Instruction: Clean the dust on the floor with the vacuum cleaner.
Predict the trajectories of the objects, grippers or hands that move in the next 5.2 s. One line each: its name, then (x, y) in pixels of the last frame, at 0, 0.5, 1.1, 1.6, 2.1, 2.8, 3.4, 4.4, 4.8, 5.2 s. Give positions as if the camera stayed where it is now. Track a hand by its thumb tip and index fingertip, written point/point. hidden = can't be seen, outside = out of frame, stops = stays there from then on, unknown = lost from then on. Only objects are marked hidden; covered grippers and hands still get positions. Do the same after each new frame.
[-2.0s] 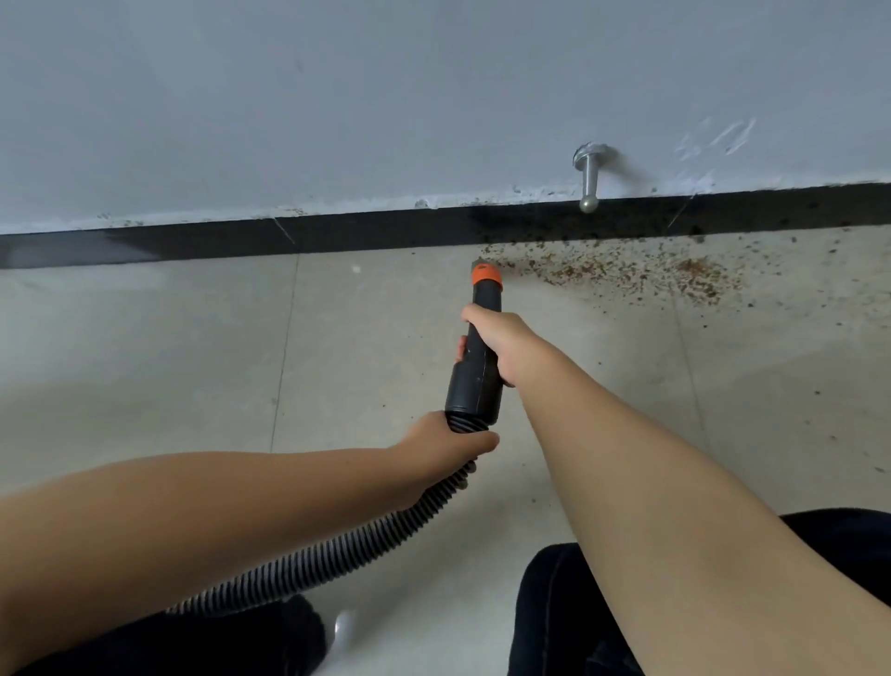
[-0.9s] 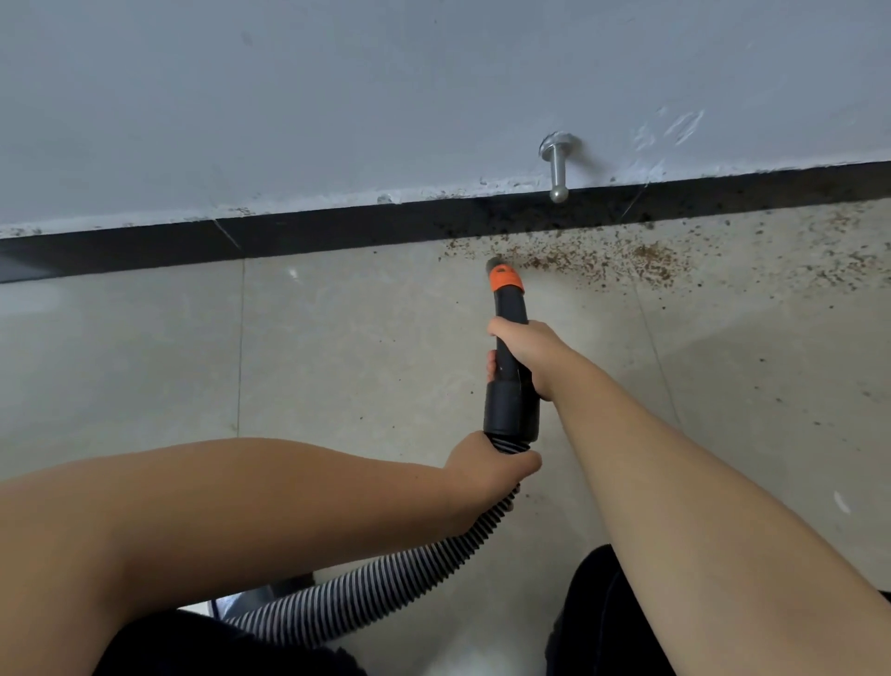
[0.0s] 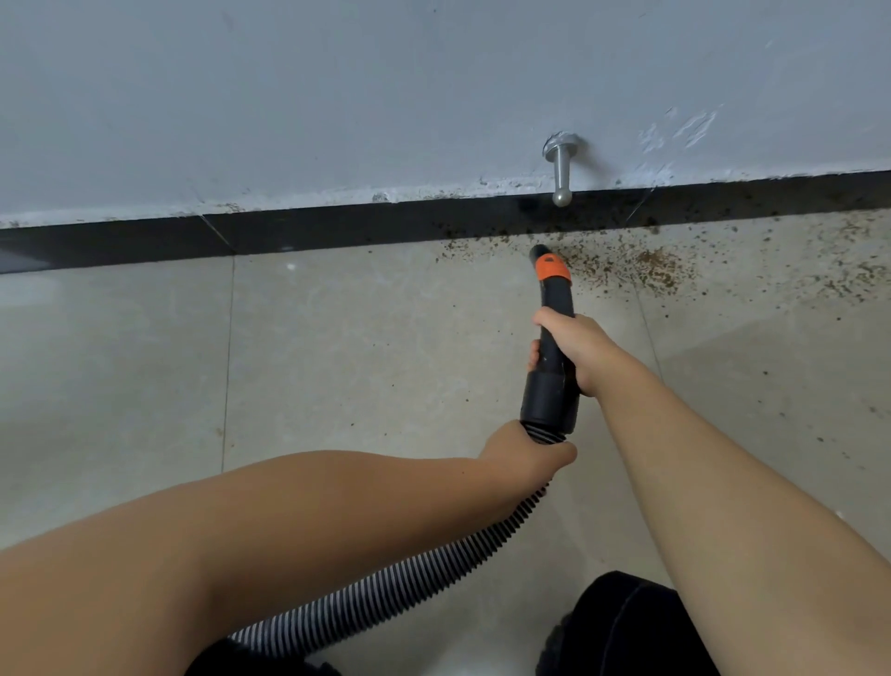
ribbed vacuum hose with black and orange nozzle: (546, 424) (511, 413) (527, 415) (492, 428) (538, 409) (425, 415) (522, 468) (605, 431) (614, 446) (629, 428)
left hand: (569, 452)/(557, 447) (539, 434)/(525, 433) (553, 437)/(541, 434) (524, 445)/(511, 445) (564, 435)/(552, 434) (456, 428)/(447, 431) (546, 508)/(529, 505) (633, 459)/(609, 447) (645, 475)/(624, 469) (660, 456)/(641, 450)
right hand: (527, 327)/(535, 330) (487, 317)/(494, 319) (499, 317)/(507, 320) (437, 337)/(444, 335) (516, 314)/(524, 318) (372, 326)/(381, 323) (522, 362)/(530, 368) (621, 338)/(630, 345) (603, 343)/(612, 348) (625, 330)/(631, 336)

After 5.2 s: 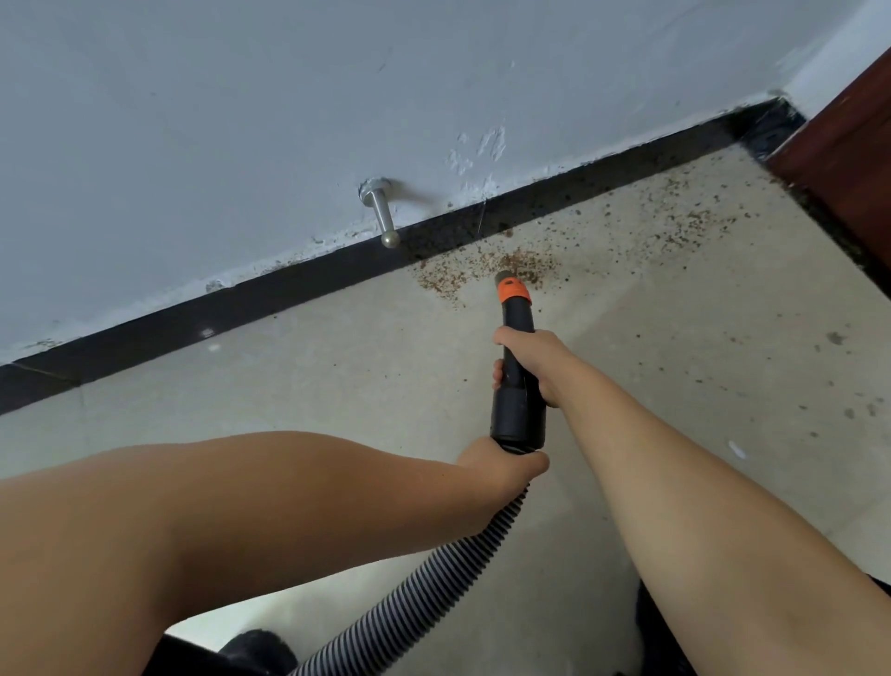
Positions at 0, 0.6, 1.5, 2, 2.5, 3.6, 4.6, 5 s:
ribbed vacuum hose with black and orange nozzle: (517, 440) (481, 434) (517, 404) (542, 411) (539, 465) (642, 467) (625, 389) (692, 361)
left hand: (545, 462)/(529, 461) (507, 445)/(492, 458) (555, 416)/(538, 424) (574, 425)/(557, 426) (576, 477)/(556, 485) (675, 482)/(658, 484) (659, 405)/(643, 405) (727, 378)/(710, 377)
right hand: (491, 345)/(500, 348) (445, 342)/(453, 344) (459, 327)/(469, 329) (490, 333)/(496, 333) (474, 383)/(481, 379) (586, 373)/(593, 375) (576, 310)/(580, 312) (653, 285)/(659, 287)

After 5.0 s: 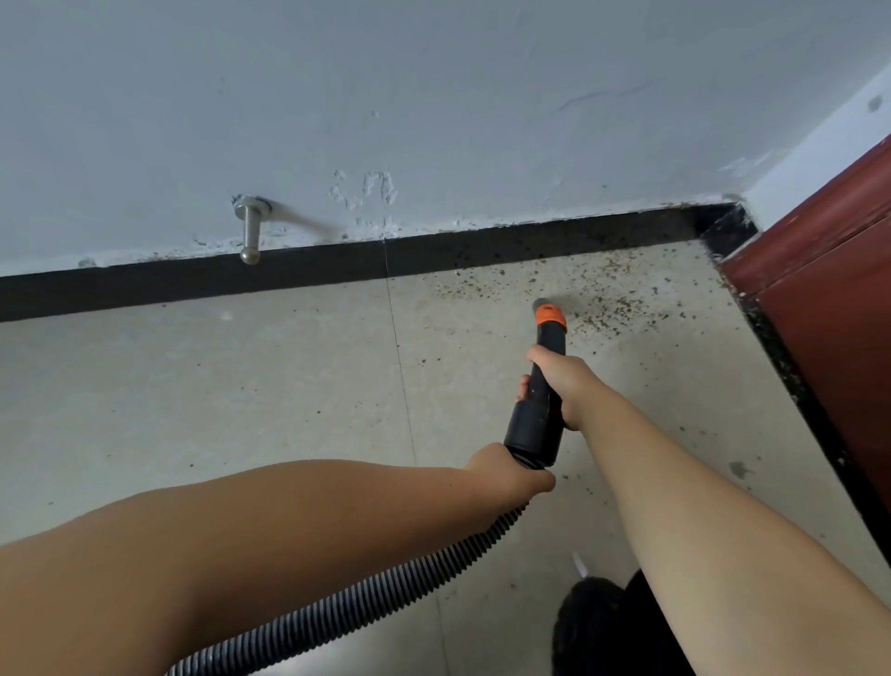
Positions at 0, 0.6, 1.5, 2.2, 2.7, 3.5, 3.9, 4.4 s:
ribbed vacuum hose with black and orange nozzle: (529, 452) (525, 403) (519, 464) (533, 501) (549, 455) (576, 435) (615, 429) (617, 392)
left hand: (549, 480)/(532, 474) (553, 419)/(530, 422) (545, 486)/(523, 485) (558, 531)/(540, 525) (585, 479)/(563, 477) (609, 460)/(592, 460) (639, 452)/(622, 442) (643, 412)/(625, 406)
right hand: (520, 362)/(528, 365) (515, 321)/(523, 325) (526, 368)/(534, 374) (538, 398)/(543, 405) (550, 362)/(556, 369) (585, 349)/(589, 358) (627, 347)/(632, 356) (615, 314)/(622, 322)

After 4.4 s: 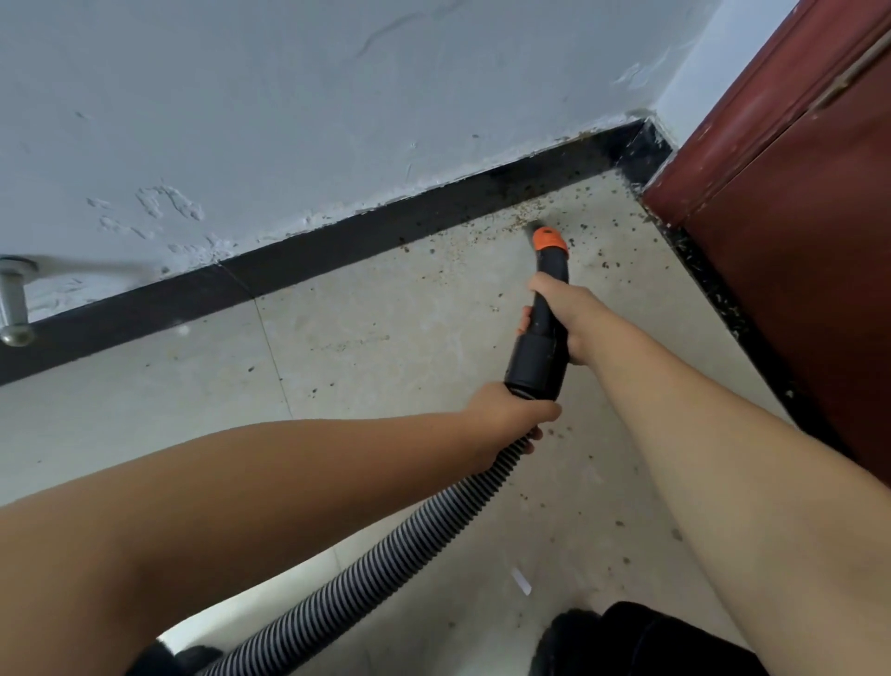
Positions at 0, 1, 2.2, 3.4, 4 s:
ribbed vacuum hose with black and orange nozzle: (530, 387) (486, 412) (499, 424) (559, 426) (543, 371)
left hand: (557, 412)/(540, 404) (518, 425)/(501, 421) (527, 441)/(511, 431) (580, 454)/(558, 435) (561, 395)/(542, 382)
right hand: (517, 292)/(527, 301) (435, 318)/(442, 327) (471, 324)/(480, 325) (584, 330)/(590, 336) (563, 281)/(567, 288)

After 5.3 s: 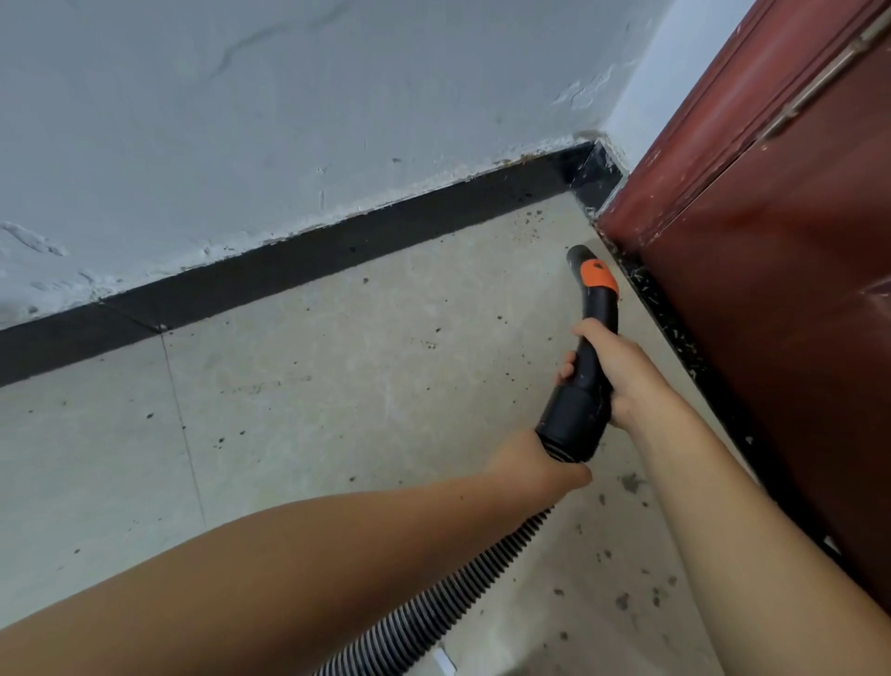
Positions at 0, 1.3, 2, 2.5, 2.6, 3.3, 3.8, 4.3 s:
ribbed vacuum hose with black and orange nozzle: (565, 443) (581, 503) (615, 592) (554, 657) (512, 610) (430, 523) (403, 541) outside
left hand: (587, 472)/(573, 446) (617, 545)/(595, 533) (665, 649)/(638, 642) outside (557, 656)/(539, 661) (463, 556)/(449, 557) (440, 563)/(427, 568) outside
right hand: (562, 332)/(571, 340) (548, 378)/(556, 386) (564, 440)/(574, 455) (488, 491)/(500, 496) (458, 465)/(470, 466) (389, 401)/(404, 406) (315, 442)/(329, 433) (204, 582)/(222, 572)

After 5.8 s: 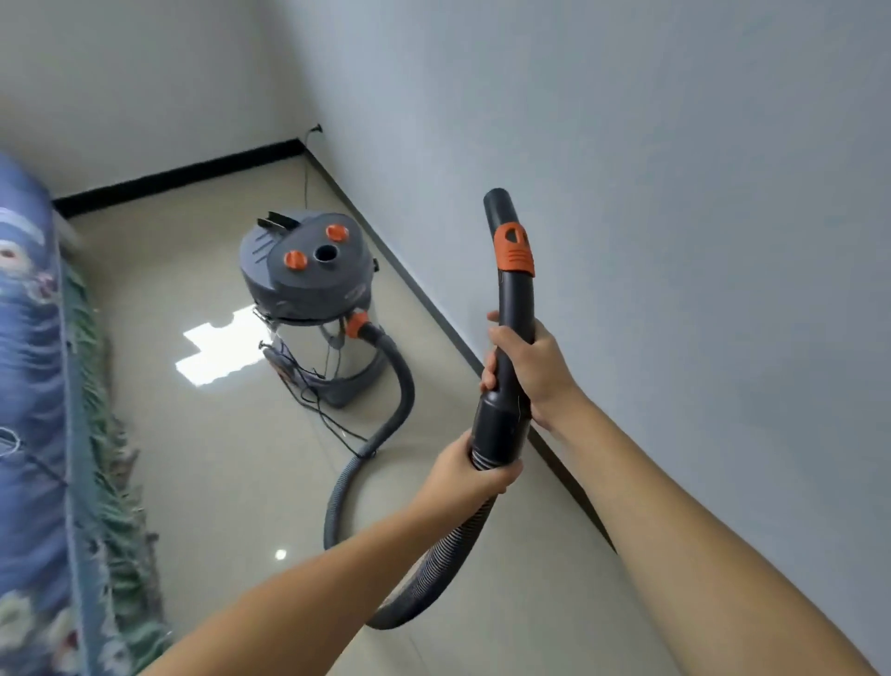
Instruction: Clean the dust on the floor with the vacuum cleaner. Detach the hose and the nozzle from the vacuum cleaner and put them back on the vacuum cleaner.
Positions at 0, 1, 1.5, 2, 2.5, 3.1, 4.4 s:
ribbed vacuum hose with black and orange nozzle: (491, 453) (202, 242) (193, 244) (214, 234) (215, 169) (269, 130) (297, 196)
left hand: (521, 470)/(507, 455) (220, 244)/(212, 233) (212, 244)/(206, 233) (230, 231)/(226, 232) (224, 176)/(224, 170) (233, 138)/(230, 123) (281, 212)/(278, 201)
right hand: (485, 335)/(488, 324) (287, 211)/(286, 221) (296, 265)/(305, 255) (272, 255)/(268, 253) (231, 178)/(216, 142) (293, 158)/(301, 143) (326, 198)/(318, 187)

